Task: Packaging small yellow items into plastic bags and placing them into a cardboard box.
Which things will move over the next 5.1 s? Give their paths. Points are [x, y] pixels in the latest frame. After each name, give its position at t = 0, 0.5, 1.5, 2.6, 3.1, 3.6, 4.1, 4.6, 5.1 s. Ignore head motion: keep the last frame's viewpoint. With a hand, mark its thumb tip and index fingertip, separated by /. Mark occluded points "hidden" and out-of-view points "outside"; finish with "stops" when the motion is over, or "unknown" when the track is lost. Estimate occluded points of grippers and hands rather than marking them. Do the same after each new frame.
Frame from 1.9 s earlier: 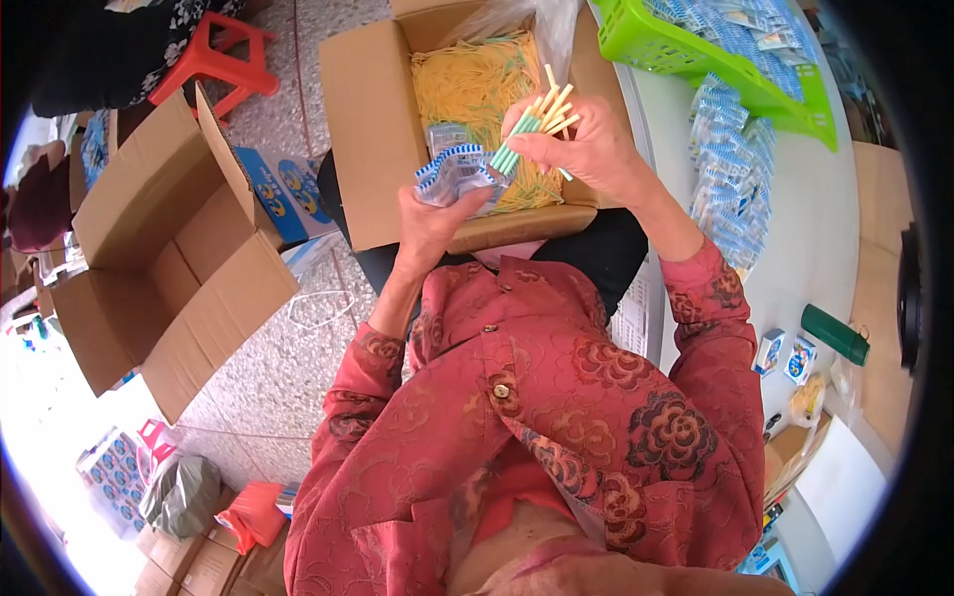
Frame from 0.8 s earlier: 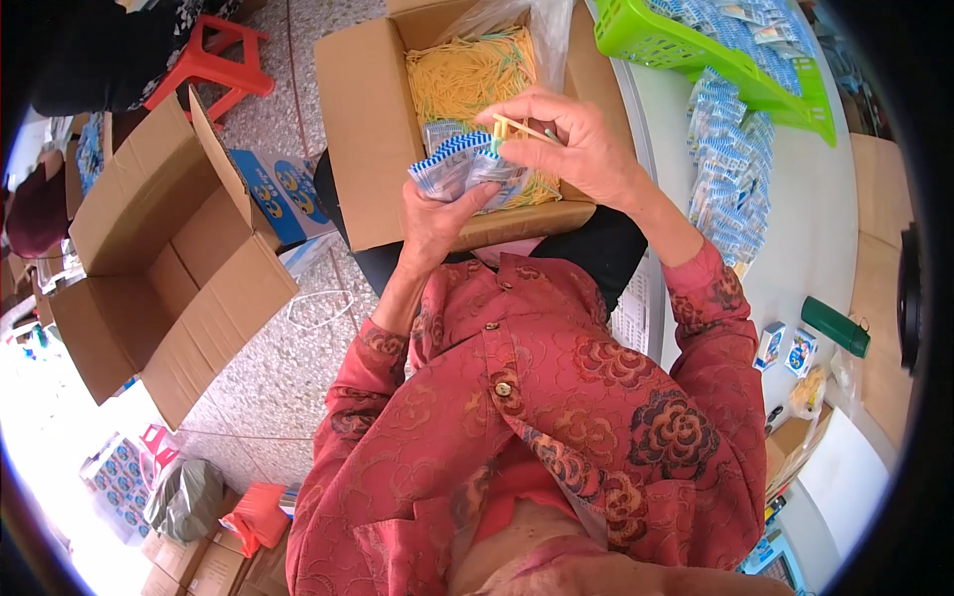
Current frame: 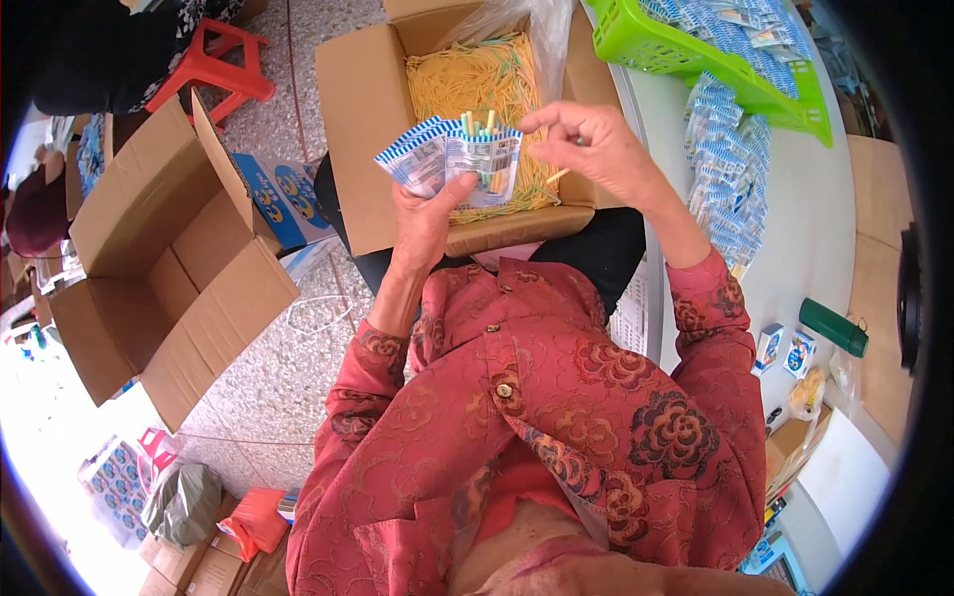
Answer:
stack of blue-striped plastic bags: [419, 159] [418, 146] [454, 165] [466, 165] [463, 155] [429, 153] [445, 164] [449, 169] [455, 169]
blue-striped plastic bag: [483, 167] [510, 136] outside outside outside outside outside outside outside
blue-striped plastic bag: hidden hidden hidden hidden hidden [483, 163] [487, 173] [500, 182] [507, 175]
left hand: [470, 178]/[455, 150] [434, 152]/[437, 136] [462, 170]/[479, 156] [478, 173]/[490, 162] [488, 169]/[492, 152] [474, 172]/[465, 151] [492, 188]/[479, 156] [488, 193]/[483, 174] [486, 192]/[480, 166]
right hand: [534, 155]/[523, 137] [544, 120]/[537, 127] outside outside outside/[680, 4] outside [508, 166]/[521, 154] [522, 170]/[528, 159] [516, 178]/[526, 156]

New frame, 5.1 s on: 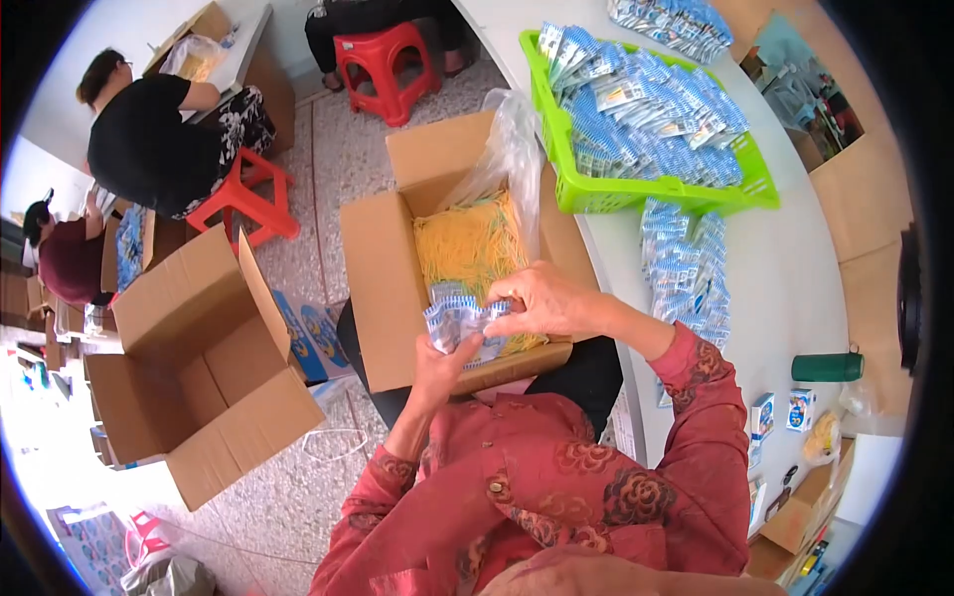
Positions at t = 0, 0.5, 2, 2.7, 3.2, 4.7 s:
stack of blue-striped plastic bags: [452, 322] [446, 321] [396, 331] [401, 323] [405, 327] [409, 341]
blue-striped plastic bag: [490, 325] [482, 327] [423, 339] [427, 329] [437, 331] [444, 343]
left hand: [476, 339]/[471, 319] [473, 334]/[463, 316] [420, 342]/[392, 319] [423, 330]/[406, 313] [427, 337]/[411, 316] [437, 349]/[425, 331]
right hand: [495, 328]/[502, 309] [485, 323]/[495, 314] [478, 317]/[484, 316] [476, 314]/[476, 316] [480, 313]/[484, 322] [499, 327]/[499, 326]

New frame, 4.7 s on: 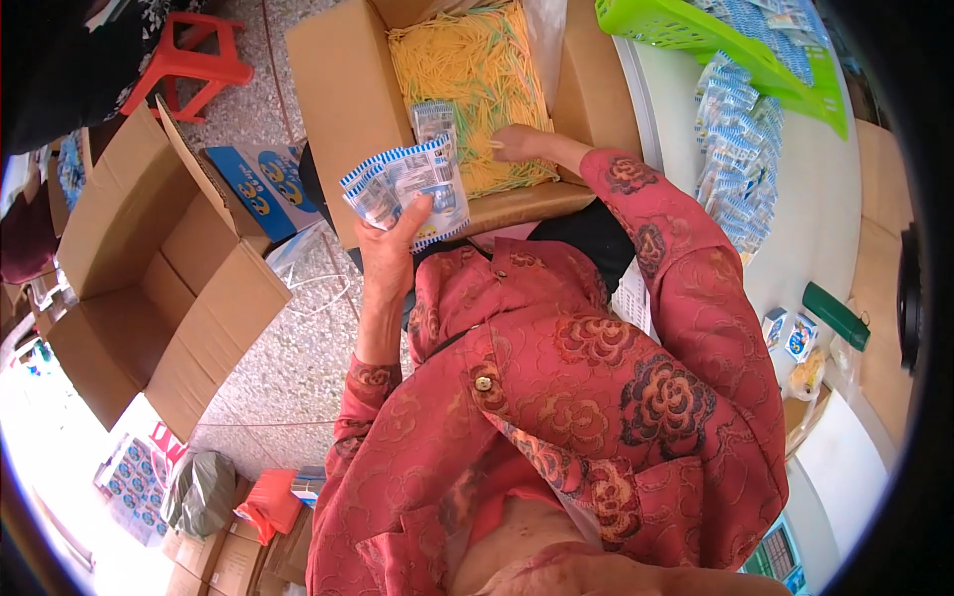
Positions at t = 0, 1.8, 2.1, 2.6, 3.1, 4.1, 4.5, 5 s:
stack of blue-striped plastic bags: [385, 189] [380, 195] [388, 195] [416, 193] [395, 188] [410, 175] [422, 176] [435, 185]
blue-striped plastic bag: [434, 189] [432, 194] [441, 196] [457, 190] [438, 175] [451, 193] [460, 168] [468, 184]
bunch of yellow and green sticks: [486, 146] [485, 172] [485, 175] [509, 94] [507, 140] [473, 202] [545, 107] [496, 105]
left hand: [425, 198]/[407, 173] [421, 203]/[404, 175] [430, 203]/[414, 174] [453, 206]/[445, 191] [435, 190]/[423, 179] [450, 193]/[446, 178] [462, 186]/[453, 179] [473, 197]/[463, 185]
right hand: [497, 157]/[496, 156] [475, 177]/[468, 180] [472, 179]/[472, 183] [505, 78]/[472, 94] [495, 157]/[480, 159] [480, 205]/[464, 193] [525, 106]/[495, 108] [482, 94]/[456, 98]

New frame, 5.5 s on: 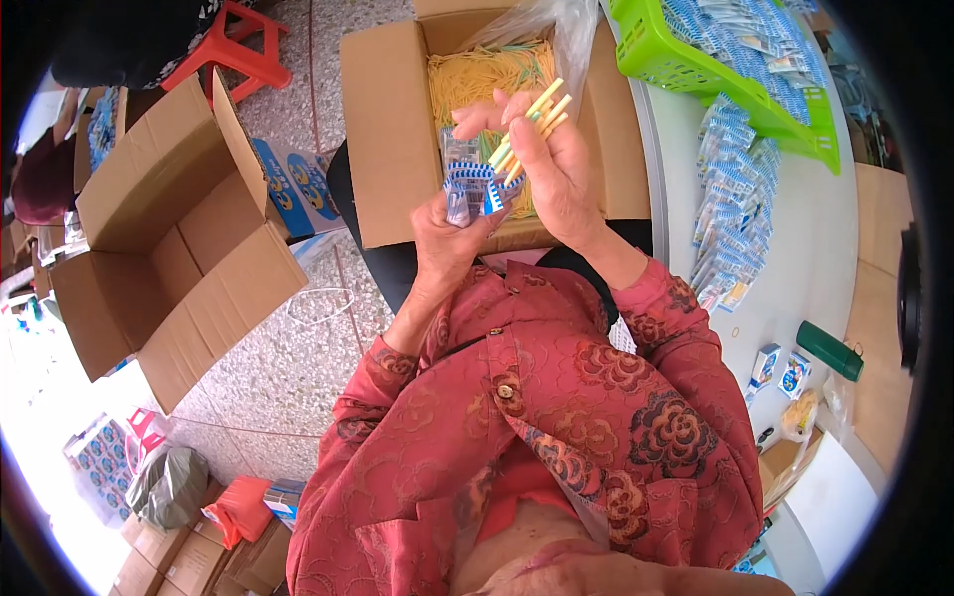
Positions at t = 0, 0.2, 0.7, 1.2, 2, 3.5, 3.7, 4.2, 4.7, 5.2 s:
stack of blue-striped plastic bags: [465, 192] [460, 190] [461, 192] [459, 188] [449, 177] [462, 160] [459, 162] [434, 169] [428, 169] [361, 185]
blue-striped plastic bag: [498, 195] [497, 196] [497, 198] [505, 188] [568, 163] outside outside outside hidden hidden
bunch of yellow and green sticks: [529, 131] [534, 139] [522, 156] [513, 152] hidden hidden hidden hidden hidden hidden
blue-striped plastic bag: hidden hidden hidden hidden hidden [493, 173] [496, 176] [481, 189] [471, 194] [415, 190]
left hand: [501, 207]/[493, 197] [502, 207]/[493, 197] [503, 207]/[495, 195] [504, 212]/[491, 182] [476, 191]/[477, 168] [498, 181]/[494, 162] [492, 186]/[490, 162] [479, 189]/[470, 165] [471, 182]/[459, 164] [418, 192]/[390, 170]
right hand: [524, 120]/[505, 120] [528, 136]/[511, 134] [506, 169]/[491, 167] [531, 156]/[502, 134] [589, 138]/[584, 129] [502, 163]/[521, 150] [507, 161]/[509, 144] [507, 180]/[493, 137] [491, 170]/[492, 155] [505, 143]/[509, 145]

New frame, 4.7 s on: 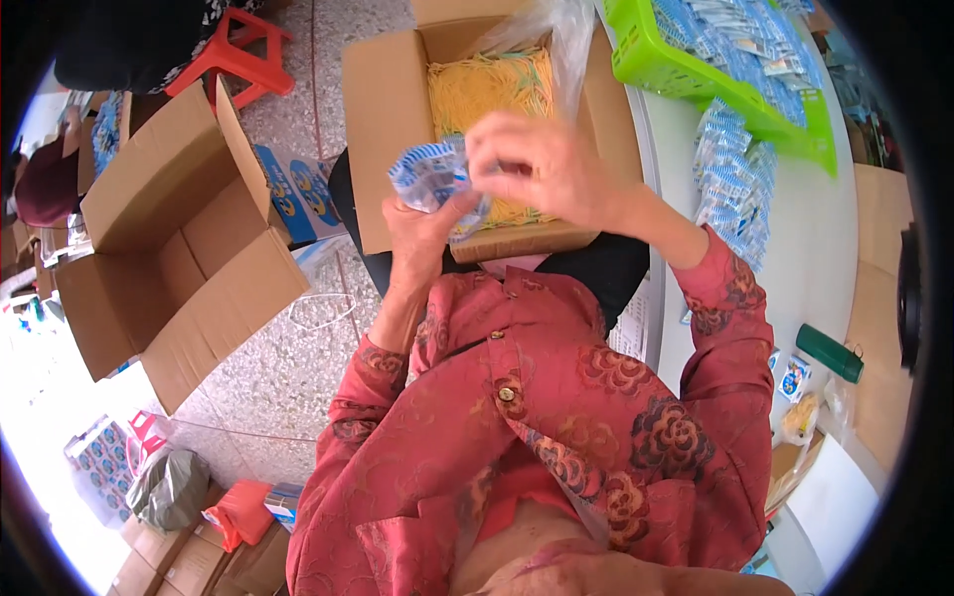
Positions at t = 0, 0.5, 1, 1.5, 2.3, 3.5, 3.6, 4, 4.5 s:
stack of blue-striped plastic bags: [426, 177] [362, 192] [379, 193] [381, 195] [385, 200] [456, 183] stops
blue-striped plastic bag: [468, 201] [414, 198] [429, 202] [432, 205] [437, 212] [491, 213] [488, 213] [492, 216] [503, 217]
bunch of yellow sticks: hidden hidden hidden hidden [512, 213] [531, 160] [534, 158] [525, 167] [521, 182]
left hand: [468, 190]/[457, 172] [418, 200]/[391, 178] [425, 204]/[399, 180] [425, 206]/[398, 183] [431, 216]/[408, 190] [499, 203]/[488, 181] [498, 204]/[487, 180] [502, 207]/[491, 181] [505, 209]/[486, 174]
right hand: [487, 178]/[487, 164] [505, 151]/[509, 152] [494, 179]/[499, 181] [493, 177]/[495, 174] [504, 219]/[504, 215] [515, 189]/[512, 179] [518, 188]/[512, 178] [512, 191]/[512, 177] [519, 166]/[512, 163]

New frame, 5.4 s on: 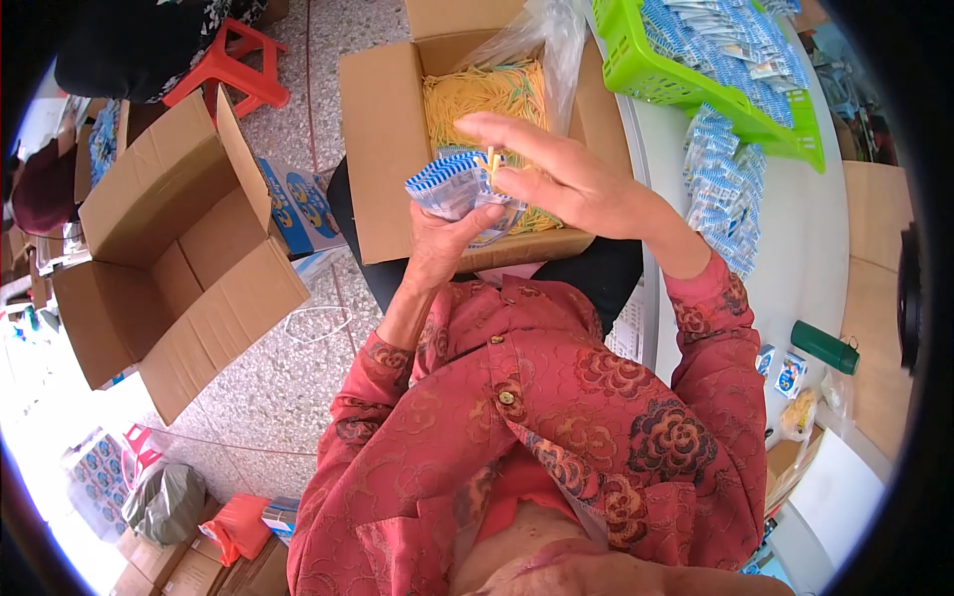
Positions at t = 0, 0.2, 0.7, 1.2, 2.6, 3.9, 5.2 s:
stack of blue-striped plastic bags: [446, 185] [425, 177] [430, 165] [463, 177] [485, 154] [413, 155] [407, 195]
blue-striped plastic bag: [496, 206] [483, 201] [530, 159] [690, 8] hidden hidden hidden
left hand: [497, 208]/[484, 174] [482, 196]/[466, 163] [448, 174]/[445, 147] [466, 176]/[485, 165] [507, 176]/[498, 158] [467, 176]/[450, 147] [446, 203]/[432, 184]
right hand: [507, 169]/[472, 134] [530, 156]/[500, 134] [565, 134]/[561, 122] [721, 7]/[713, 3] [504, 143]/[515, 132] [475, 151]/[468, 135] [520, 211]/[526, 207]

